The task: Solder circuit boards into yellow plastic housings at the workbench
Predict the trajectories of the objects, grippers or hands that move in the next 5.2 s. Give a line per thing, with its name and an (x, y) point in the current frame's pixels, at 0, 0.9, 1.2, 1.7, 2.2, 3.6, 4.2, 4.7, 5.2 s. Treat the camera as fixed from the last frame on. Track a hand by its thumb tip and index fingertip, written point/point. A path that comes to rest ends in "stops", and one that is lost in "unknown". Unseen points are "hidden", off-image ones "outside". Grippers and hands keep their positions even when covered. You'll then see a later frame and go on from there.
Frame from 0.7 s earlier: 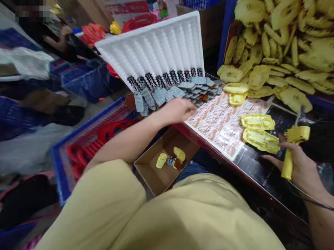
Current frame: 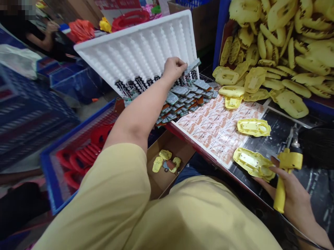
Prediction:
yellow soldering gun: (284, 174) (299, 185) (294, 190) (293, 171) (285, 177) hidden (297, 242) outside (305, 243)
yellow plastic housing: (254, 164) (254, 169) (254, 169) (252, 164) (259, 170) (265, 173) stops
brown and green circuit board: (192, 67) (254, 166) (253, 172) (217, 160) (222, 162) stops
left hand: (190, 64)/(184, 67) (268, 161)/(248, 151) (275, 177)/(250, 158) (246, 160)/(243, 159) (243, 158)/(247, 163) (246, 161)/(249, 165) stops
right hand: (259, 174)/(266, 165) (264, 173)/(269, 174) (262, 176)/(268, 178) (256, 177)/(271, 165) (252, 180)/(267, 171) unknown

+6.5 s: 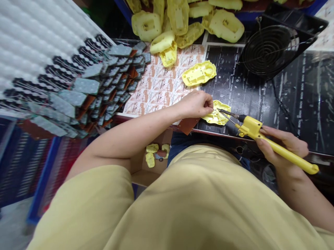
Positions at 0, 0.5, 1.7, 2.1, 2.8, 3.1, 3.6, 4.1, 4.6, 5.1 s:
yellow soldering gun: (266, 140) (264, 136) (277, 132) (270, 124) (239, 110) (240, 108) (236, 104) (245, 116) (234, 130) (224, 96)
yellow plastic housing: (217, 112) (217, 112) (188, 121) (159, 167) stops
yellow plastic housing: (199, 74) (199, 74) (199, 74) (198, 74) (208, 110) (211, 109) (211, 109) (211, 109) (211, 109) (206, 108)
brown and green circuit board: (187, 125) (188, 125) hidden hidden hidden (150, 170) stops
brown and green circuit board: hidden hidden hidden hidden hidden outside (206, 107) (223, 113) (218, 127) (166, 118)
left hand: (206, 111)/(209, 112) (206, 111)/(209, 112) (179, 135)/(182, 112) (193, 89)/(193, 74) (130, 62)/(135, 43) outside (211, 94)/(214, 86) (203, 118)/(210, 112) (211, 106)/(214, 107) (192, 106)/(195, 106)
right hand: (253, 136)/(258, 130) (249, 134)/(254, 140) (263, 127)/(275, 116) (258, 131)/(261, 106) (222, 122)/(223, 116) (222, 118)/(224, 110) (213, 115)/(210, 112) (224, 120)/(222, 119) (216, 132)/(214, 134) (212, 118)/(211, 101)

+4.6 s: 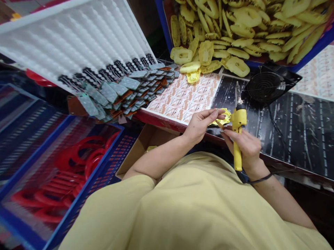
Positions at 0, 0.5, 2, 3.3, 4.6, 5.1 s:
yellow soldering gun: (237, 132) (231, 111) (248, 128) (266, 154) (255, 154) (255, 155)
brown and green circuit board: (225, 128) (183, 117) (193, 114) hidden (197, 106) (196, 107)
left hand: (224, 109)/(224, 113) (205, 112)/(208, 113) (212, 121)/(213, 122) (214, 118)/(214, 120) (215, 119)/(216, 122) (214, 122)/(213, 124)
right hand: (223, 133)/(222, 132) (218, 127)/(219, 113) (234, 127)/(233, 127) (253, 151)/(268, 139) (247, 151)/(251, 146) (248, 153)/(253, 145)

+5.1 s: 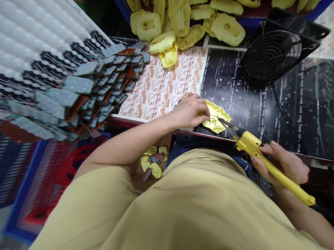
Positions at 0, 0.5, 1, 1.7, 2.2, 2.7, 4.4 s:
yellow soldering gun: (262, 158) (254, 157) (274, 153) (284, 142) (272, 128) (259, 113) (256, 118)
yellow plastic housing: (216, 117) (216, 117) (216, 117) (160, 138) (149, 143) (141, 147) (141, 147)
yellow plastic housing: (162, 42) (162, 42) (162, 42) (162, 42) (171, 40) (204, 72) (209, 96)
yellow plastic housing: (169, 56) (169, 56) (169, 56) (169, 56) (173, 61) (203, 109) (219, 123)
brown and green circuit board: (180, 103) (179, 104) (179, 103) (156, 157) stops
left hand: (207, 117)/(206, 119) (207, 115)/(206, 119) (206, 116)/(206, 119) (154, 150)/(163, 130) (180, 50)/(168, 33) (201, 76)/(205, 70) (108, 32)/(109, 32)
right hand: (253, 152)/(260, 146) (243, 155)/(243, 156) (258, 150)/(261, 147) (272, 134)/(287, 127) unknown

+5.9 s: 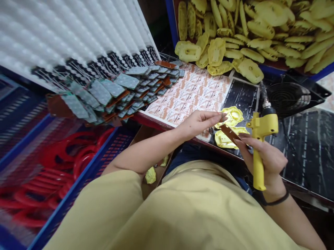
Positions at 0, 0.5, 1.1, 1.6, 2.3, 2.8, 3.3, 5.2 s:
yellow soldering gun: (260, 141) (267, 133) (279, 151) (293, 178) (285, 170) (292, 174) (289, 182) hidden
brown and green circuit board: (230, 134) (194, 136) hidden hidden hidden hidden hidden (204, 138)
left hand: (228, 121)/(227, 120) (227, 122)/(225, 125) (224, 134)/(224, 135) (225, 133)/(224, 135) (224, 133)/(223, 135) (224, 133)/(223, 135) (224, 133)/(224, 136) (181, 90)/(184, 78)
right hand: (237, 139)/(238, 140) (238, 147)/(247, 131) (249, 151)/(253, 146) (277, 172)/(289, 162) (270, 167)/(274, 169) (279, 171)/(297, 160) (273, 174)/(280, 168) unknown

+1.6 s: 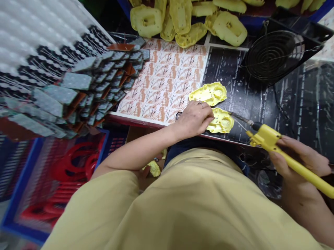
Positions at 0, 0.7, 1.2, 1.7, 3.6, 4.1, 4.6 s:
yellow soldering gun: (283, 153) (275, 146) (283, 147) (280, 156) hidden hidden (251, 117)
left hand: (210, 116)/(209, 119) (208, 117)/(209, 119) (208, 116)/(208, 119) (208, 117)/(210, 119) (145, 75)/(145, 58) outside outside
right hand: (267, 148)/(279, 136) (258, 146)/(263, 146) (269, 146)/(287, 133) (263, 151)/(270, 144) unknown

